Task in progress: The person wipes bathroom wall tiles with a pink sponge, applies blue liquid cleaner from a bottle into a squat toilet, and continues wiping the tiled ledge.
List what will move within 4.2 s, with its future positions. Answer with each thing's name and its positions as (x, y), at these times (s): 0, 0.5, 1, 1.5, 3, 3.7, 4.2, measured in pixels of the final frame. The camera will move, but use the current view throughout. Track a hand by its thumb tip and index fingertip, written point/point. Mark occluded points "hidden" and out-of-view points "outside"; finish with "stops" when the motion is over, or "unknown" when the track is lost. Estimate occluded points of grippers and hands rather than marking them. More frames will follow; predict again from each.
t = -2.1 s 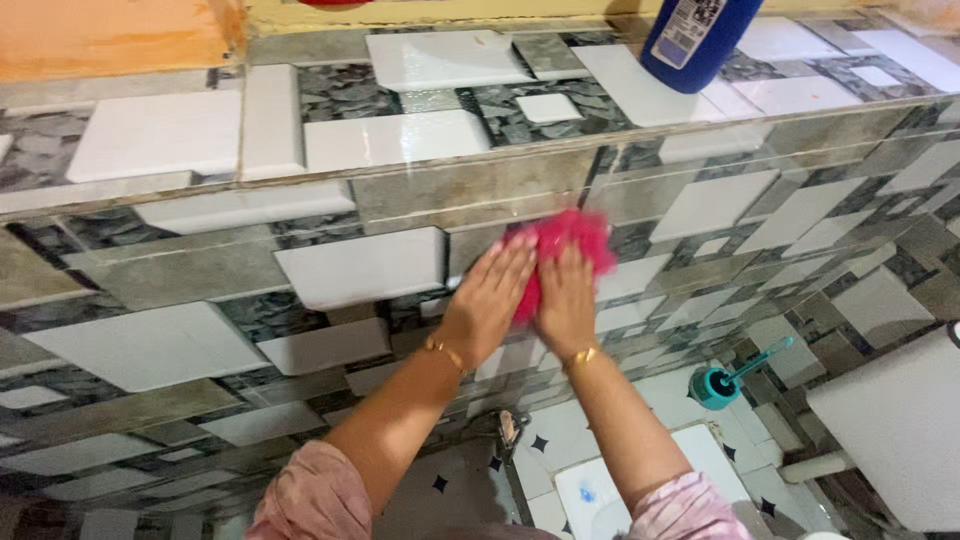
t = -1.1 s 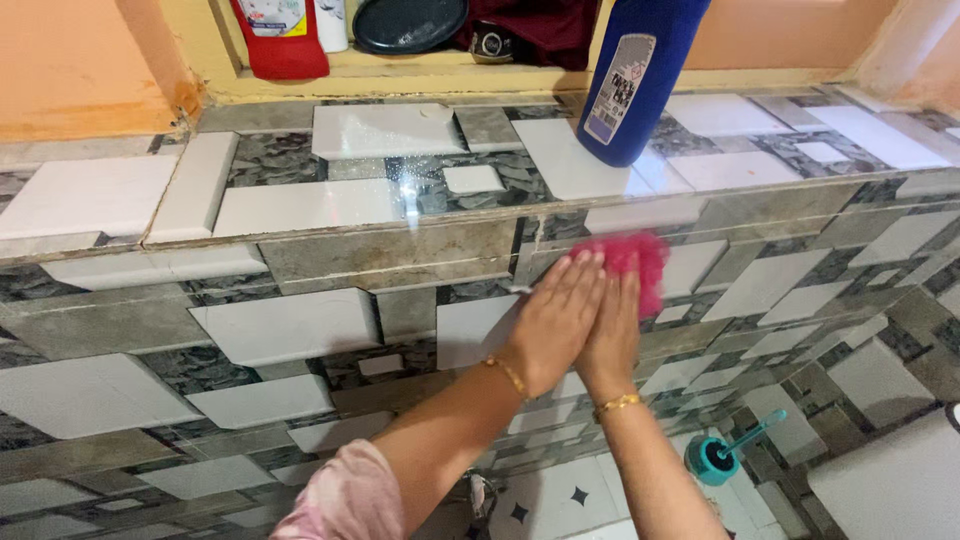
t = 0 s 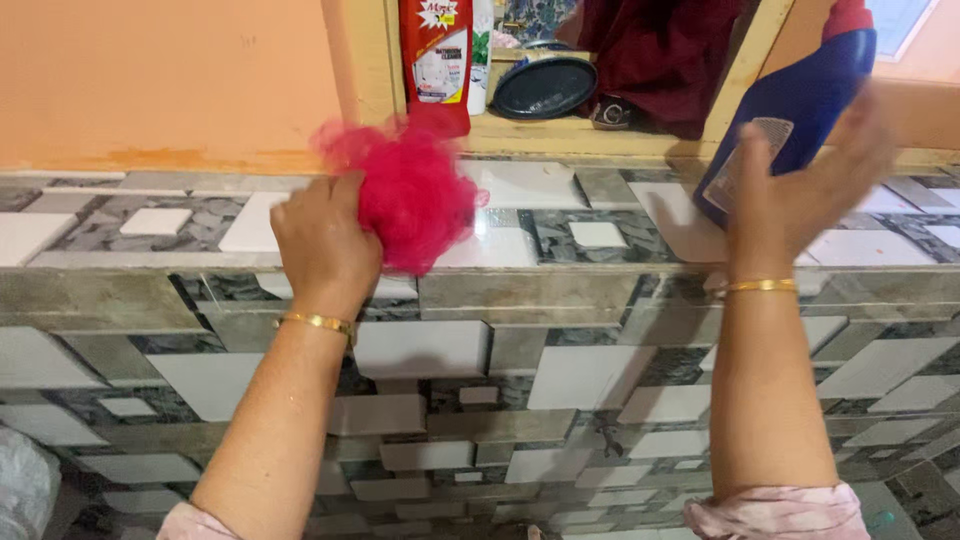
blue cleaner bottle: (783, 120) (706, 98) (534, 61) (540, 63) (517, 84) stops
small white soap piece: hidden hidden hidden hidden hidden (541, 171) (572, 127)
right hand: (743, 149)/(832, 98) (687, 130)/(716, 83) (534, 92)/(547, 56) (537, 100)/(562, 50) (540, 147)/(576, 108) (552, 180)/(550, 169) (582, 129)/(587, 127)

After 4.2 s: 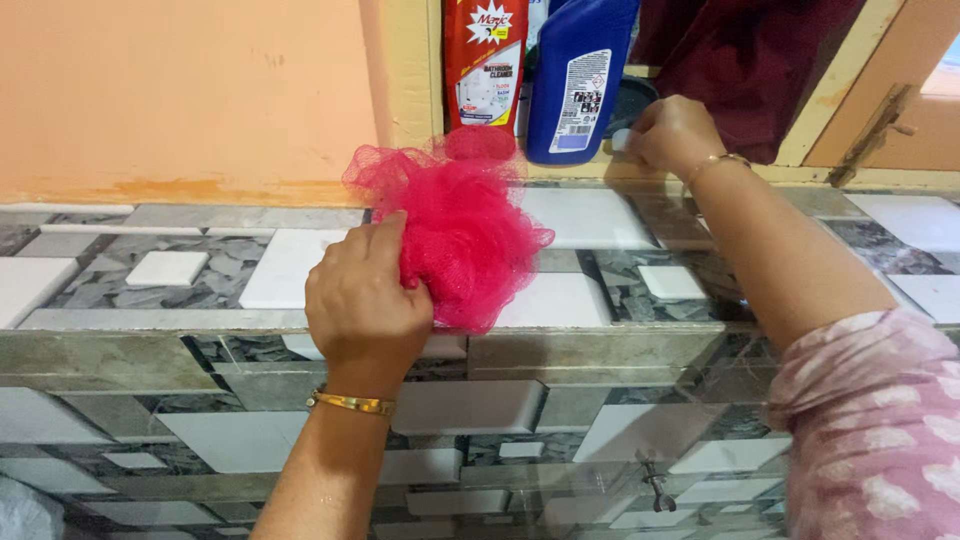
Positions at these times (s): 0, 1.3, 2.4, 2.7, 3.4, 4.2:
pink mesh sponge: (454, 237) (685, 182) outside (711, 230) (858, 312) (842, 381)
left hand: (408, 277)/(399, 212) (500, 260)/(494, 219) (567, 245)/(572, 214) (568, 233)/(568, 206) (764, 346)/(807, 302) (849, 357)/(864, 286)
right hand: (632, 141)/(637, 138) (683, 193)/(721, 169) (934, 234)/outside (693, 246)/(721, 226) (804, 338)/(897, 329) (800, 385)/(876, 390)

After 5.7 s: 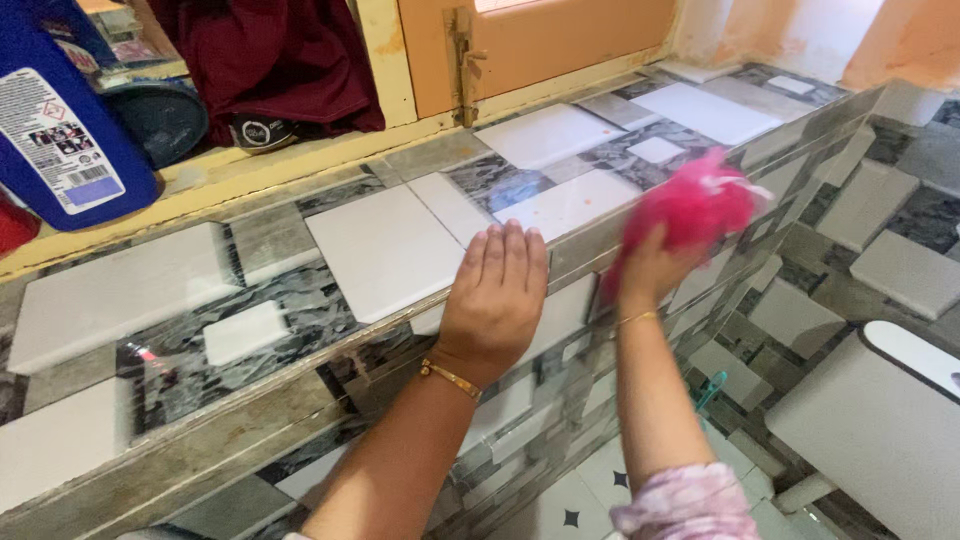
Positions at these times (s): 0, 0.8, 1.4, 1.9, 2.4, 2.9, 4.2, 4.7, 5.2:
pink mesh sponge: (693, 210) (580, 320) (625, 380) (611, 326) (672, 257) (725, 181) (751, 205) (737, 251) (714, 247)
left hand: (529, 277)/(527, 229) (526, 284)/(528, 237) (529, 296)/(528, 248) (565, 296)/(563, 245) (644, 219)/(620, 190) (642, 219)/(617, 180) (708, 206)/(695, 152) stops
right hand: (658, 224)/(690, 211) (568, 321)/(596, 307) (647, 381)/(664, 360) (599, 339)/(621, 319) (648, 267)/(687, 244) (700, 191)/(749, 169) (739, 200)/(766, 191) (739, 243)/(753, 238) (697, 244)/(714, 224)

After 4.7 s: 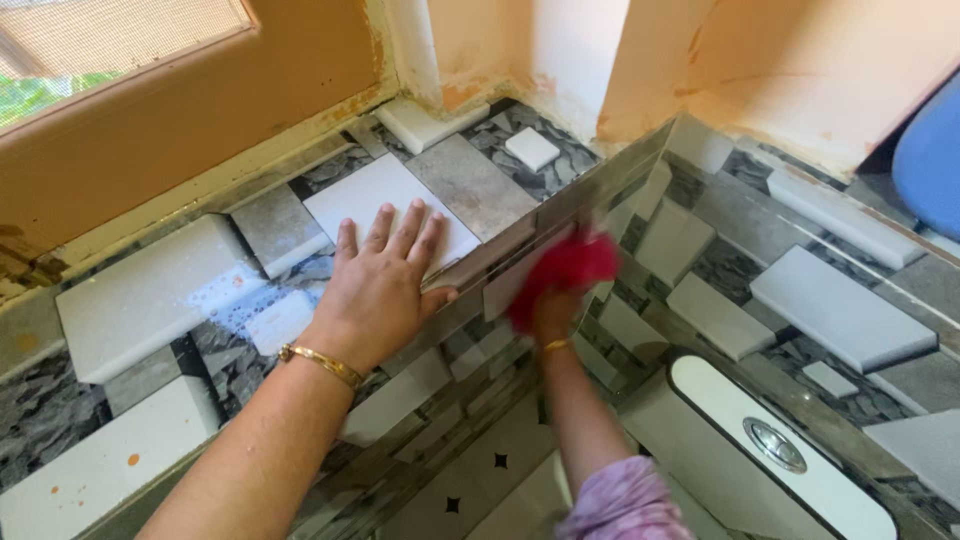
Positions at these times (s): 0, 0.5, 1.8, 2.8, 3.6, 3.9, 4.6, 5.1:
pink mesh sponge: (567, 273) (513, 297) (496, 324) (559, 292) (529, 273) (477, 384) (385, 449) (358, 480)
left hand: (453, 292)/(436, 213) (453, 291)/(434, 212) (467, 286)/(448, 211) (480, 317)/(490, 271) (458, 437)/(462, 397) (452, 469)/(457, 448) outside/(367, 503) outside/(348, 531)
right hand: (566, 267)/(588, 252) (492, 296)/(514, 266) (473, 325)/(481, 308) (531, 296)/(548, 278) (502, 309)/(534, 282) (445, 407)/(459, 377) (365, 482)/(367, 462) (347, 514)/(345, 500)

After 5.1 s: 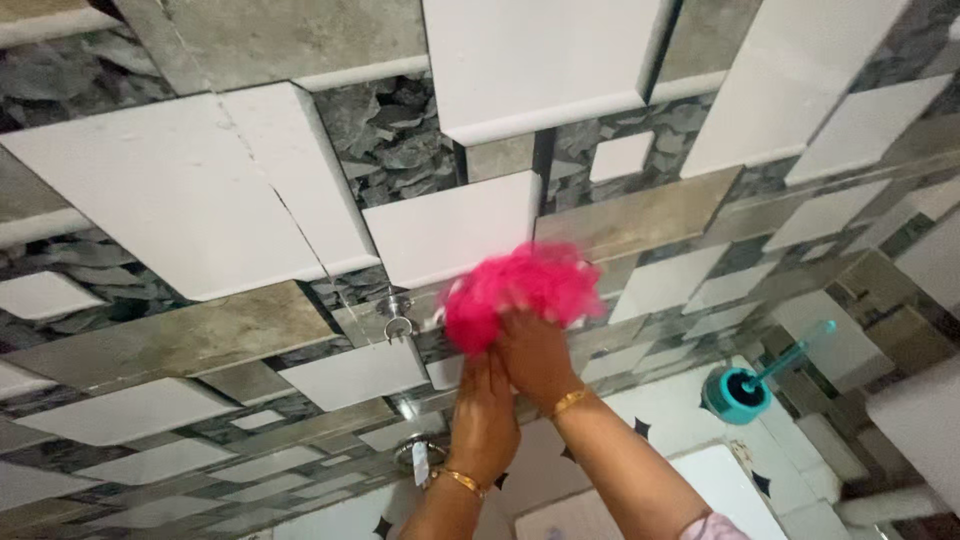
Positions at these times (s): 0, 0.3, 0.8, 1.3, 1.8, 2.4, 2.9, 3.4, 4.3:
pink mesh sponge: (521, 294) (466, 166) (454, 337) (321, 257) (320, 379) (251, 385) (150, 287) (239, 369) outside
left hand: (501, 395)/(494, 344) (478, 308)/(450, 268) (461, 411)/(451, 378) (318, 334)/(290, 298) (319, 432)/(306, 418) (261, 442)/(253, 420) (177, 343)/(143, 309) (258, 427)/(244, 403) outside
right hand: (491, 332)/(489, 320) (451, 262)/(460, 252) (453, 377)/(450, 364) (300, 316)/(285, 290) (316, 430)/(288, 411) (218, 434)/(207, 432) (78, 358)/(55, 322) (216, 433)/(180, 405) outside

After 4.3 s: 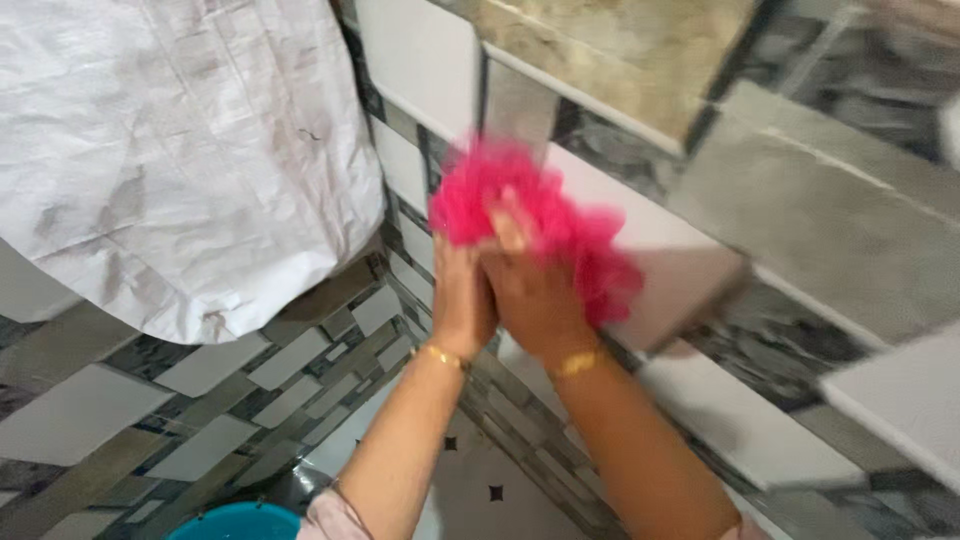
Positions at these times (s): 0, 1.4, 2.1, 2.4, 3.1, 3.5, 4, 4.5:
pink mesh sponge: (537, 225) (415, 259) (479, 321) (526, 296) (525, 290) (530, 299) (635, 257) (654, 312)
left hand: (489, 268)/(484, 224) (385, 265)/(398, 234) (452, 324)/(452, 292) (493, 308)/(505, 258) (419, 366)/(425, 352) (468, 373)/(473, 339) (524, 415)/(528, 370) (598, 332)/(635, 305)
right hand: (491, 262)/(479, 233) (393, 291)/(402, 280) (473, 362)/(476, 355) (507, 346)/(506, 338) (511, 319)/(500, 289) (533, 323)/(519, 295) (604, 301)/(589, 278) (620, 368)/(613, 335)

